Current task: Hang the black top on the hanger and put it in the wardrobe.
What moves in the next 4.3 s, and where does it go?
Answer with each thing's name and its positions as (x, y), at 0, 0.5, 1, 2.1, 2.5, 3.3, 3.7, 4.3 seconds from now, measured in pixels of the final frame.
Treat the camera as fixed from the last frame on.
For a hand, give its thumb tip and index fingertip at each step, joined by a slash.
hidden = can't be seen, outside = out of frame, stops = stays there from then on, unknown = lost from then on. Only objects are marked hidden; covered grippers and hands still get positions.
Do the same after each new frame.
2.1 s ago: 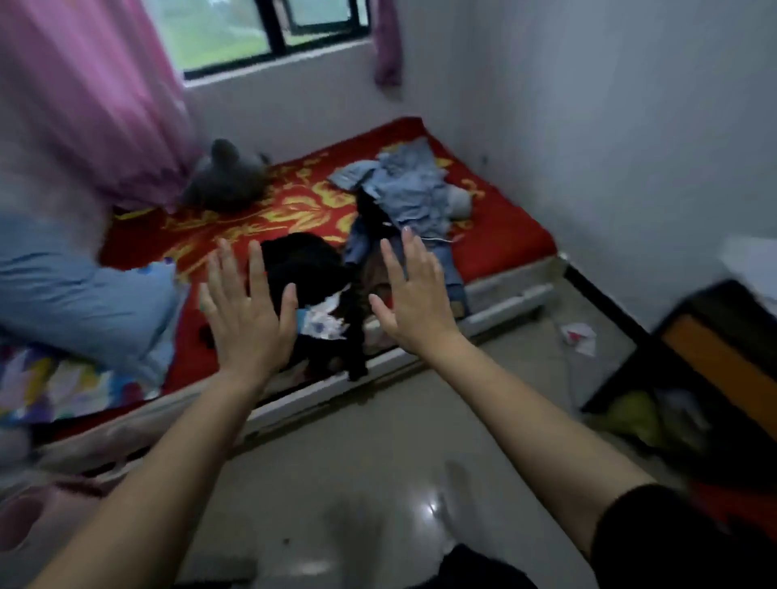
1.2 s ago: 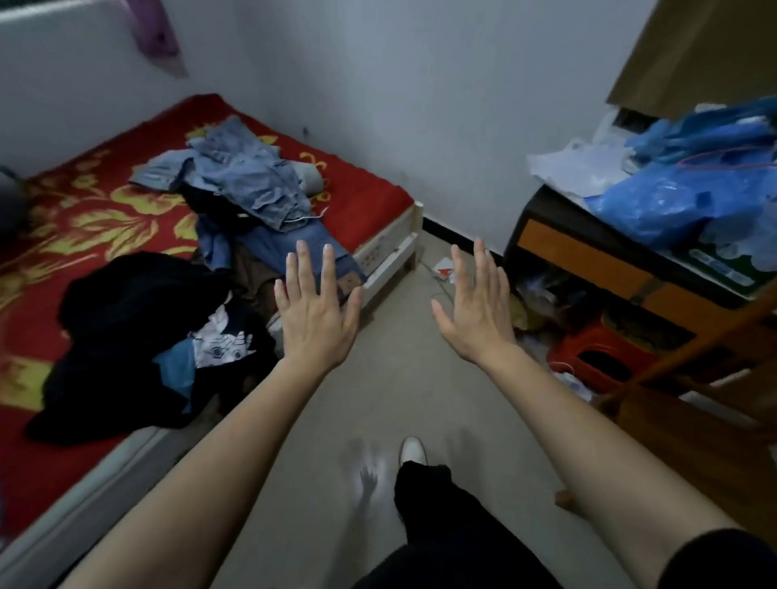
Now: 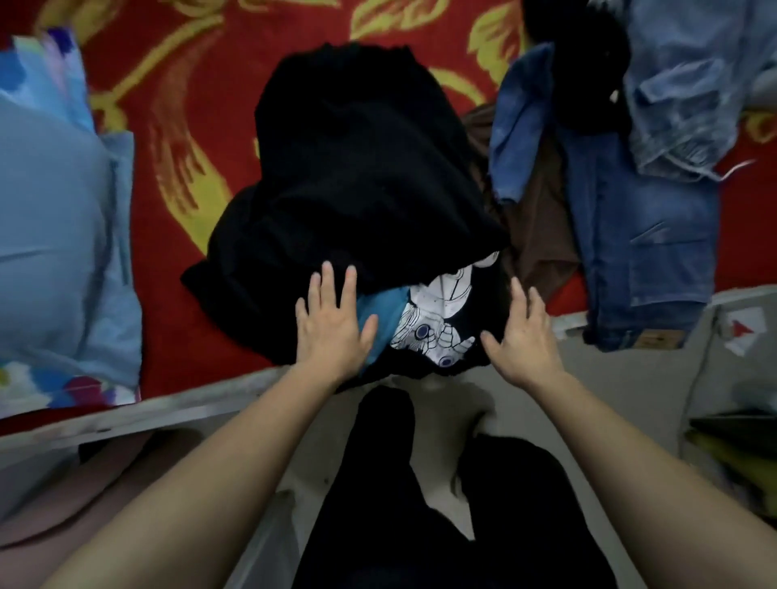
black long-sleeved top: (358, 176) (369, 202) (351, 151) outside outside outside outside hidden
left hand: (373, 313)/(345, 264) (349, 278)/(348, 275) (69, 21)/(96, 33) unknown
right hand: (484, 332)/(520, 280) (446, 248)/(467, 217) outside/(492, 11) unknown

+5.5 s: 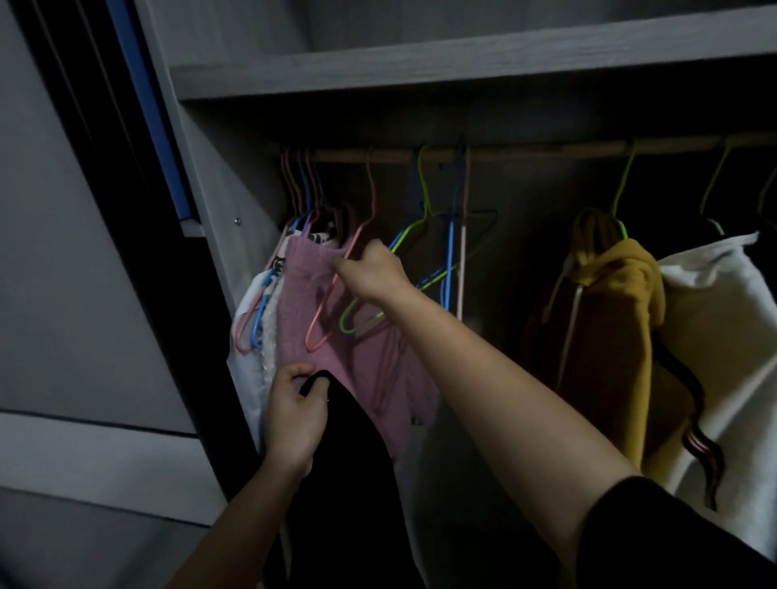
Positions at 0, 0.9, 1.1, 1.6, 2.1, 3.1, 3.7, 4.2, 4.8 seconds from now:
black long-sleeved top: (346, 492) (382, 489) (389, 486) (390, 483) (419, 484) (518, 489) (517, 504) outside outside
pale pink hanger: (463, 255) (463, 255) (463, 255) (463, 255) (514, 268) (590, 263) (604, 333) (665, 572) outside
lime green hanger: (395, 261) (457, 263) (468, 268) (498, 251) (449, 278) stops
coral pink hanger: (338, 285) (398, 290) stops
left hand: (322, 374)/(316, 365) (367, 370)/(363, 361) (373, 369)/(370, 360) (391, 368)/(386, 351) (420, 362)/(418, 354) (529, 317)/(544, 333) (511, 381)/(514, 369) (517, 451)/(528, 431) outside
right hand: (335, 258)/(353, 260) (452, 251)/(436, 258) (453, 249)/(451, 262) (502, 232)/(479, 246) (535, 284)/(517, 310) (618, 284)/(588, 301) (601, 385)/(609, 393) (690, 532)/(647, 519) outside

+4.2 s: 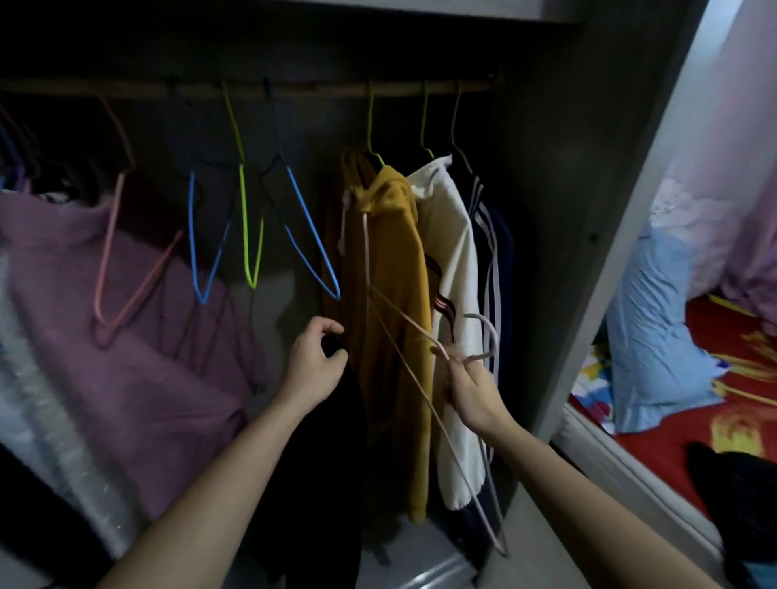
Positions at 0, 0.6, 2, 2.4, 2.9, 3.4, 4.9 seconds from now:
black long-sleeved top: (316, 480) (487, 551) (511, 535) (533, 572) (553, 538) (566, 557) outside
pale pink hanger: (443, 389) outside (635, 576) outside outside outside (664, 466)
left hand: (339, 355)/(343, 334) (459, 426)/(447, 428) (477, 402)/(487, 387) (547, 418)/(563, 400) (458, 363)/(495, 348) (505, 324)/(519, 317) (637, 393)/(583, 434)
right hand: (448, 354)/(427, 360) (520, 468)/(518, 490) (605, 457)/(570, 454) (584, 467)/(560, 481) (687, 454)/(699, 494) (708, 443)/(707, 475) (706, 559)/(715, 513)

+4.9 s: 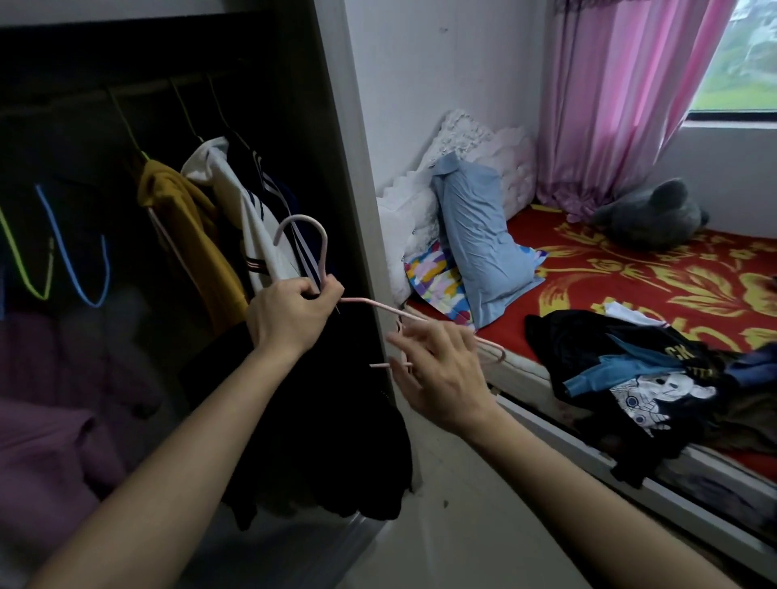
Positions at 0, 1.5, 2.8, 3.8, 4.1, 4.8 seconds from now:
black long-sleeved top: (334, 419) (312, 421) (342, 417) (383, 431) (377, 424) (362, 393)
pale pink hanger: (358, 310) (328, 325) (313, 337) (344, 343) (360, 325) (330, 274)
left hand: (334, 271)/(320, 311) (279, 288)/(282, 304) (265, 302)/(264, 335) (331, 351)/(339, 341) (346, 333)/(351, 321) (253, 313)/(258, 304)
right hand: (394, 354)/(393, 326) (399, 401)/(396, 400) (450, 397)/(457, 349) (430, 376)/(421, 378) (398, 330)/(397, 321) (373, 276)/(384, 278)

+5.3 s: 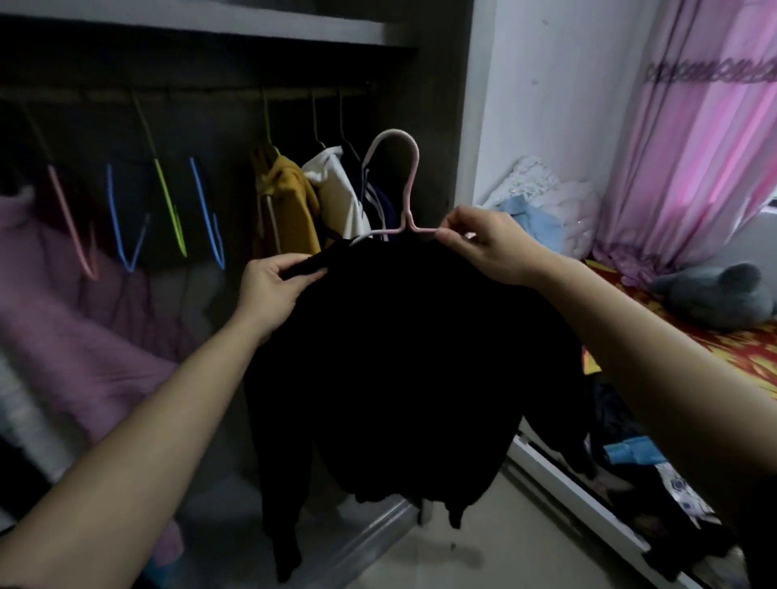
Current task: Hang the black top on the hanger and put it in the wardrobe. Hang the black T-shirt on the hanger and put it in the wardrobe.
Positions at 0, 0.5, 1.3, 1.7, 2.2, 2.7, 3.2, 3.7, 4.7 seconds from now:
black long-sleeved top: (413, 364) (383, 374) (269, 255) (278, 270) (273, 260) stops
pale pink hanger: (407, 226) (322, 233) (223, 119) (232, 140) (221, 130) hidden hidden hidden hidden
left hand: (321, 272)/(322, 258) (262, 289)/(262, 284) (180, 144)/(152, 108) (179, 150)/(157, 95) (210, 168)/(195, 142) (408, 383)/(398, 346) (708, 509)/(677, 452) (763, 472)/(750, 426) (696, 459)/(690, 429)
right hand: (438, 233)/(441, 237) (357, 231)/(366, 246) (231, 131)/(225, 142) (237, 157)/(235, 159) (282, 203)/(289, 189) (467, 391)/(496, 359) outside outside (754, 487)/outside

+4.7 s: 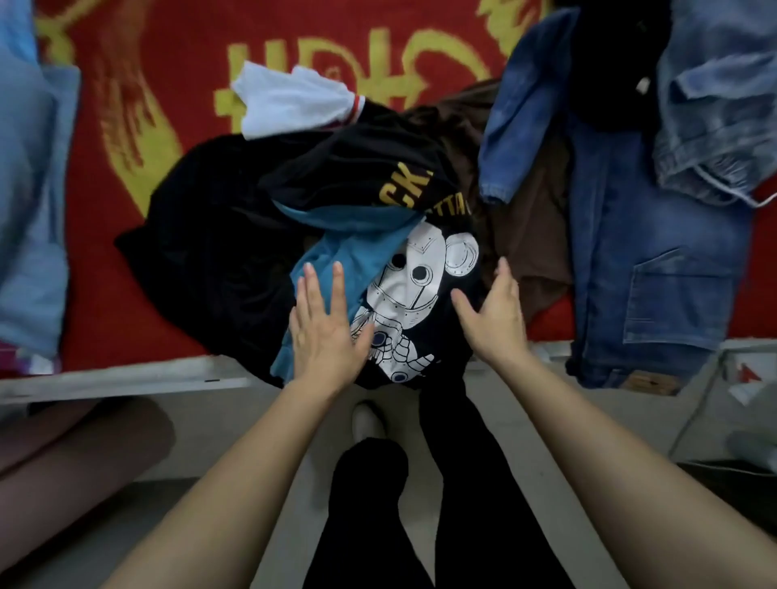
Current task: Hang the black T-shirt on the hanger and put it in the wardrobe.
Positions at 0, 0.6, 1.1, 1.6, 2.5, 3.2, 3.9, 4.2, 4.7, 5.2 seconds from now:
black and blue printed shirt: (388, 298) (341, 290) (317, 334) outside hidden hidden hidden hidden hidden hidden
left hand: (371, 320)/(332, 265) (180, 279)/(181, 274) (354, 378)/(323, 336) unknown
right hand: (454, 294)/(502, 263) (401, 231)/(406, 241) (321, 290)/(312, 284) unknown

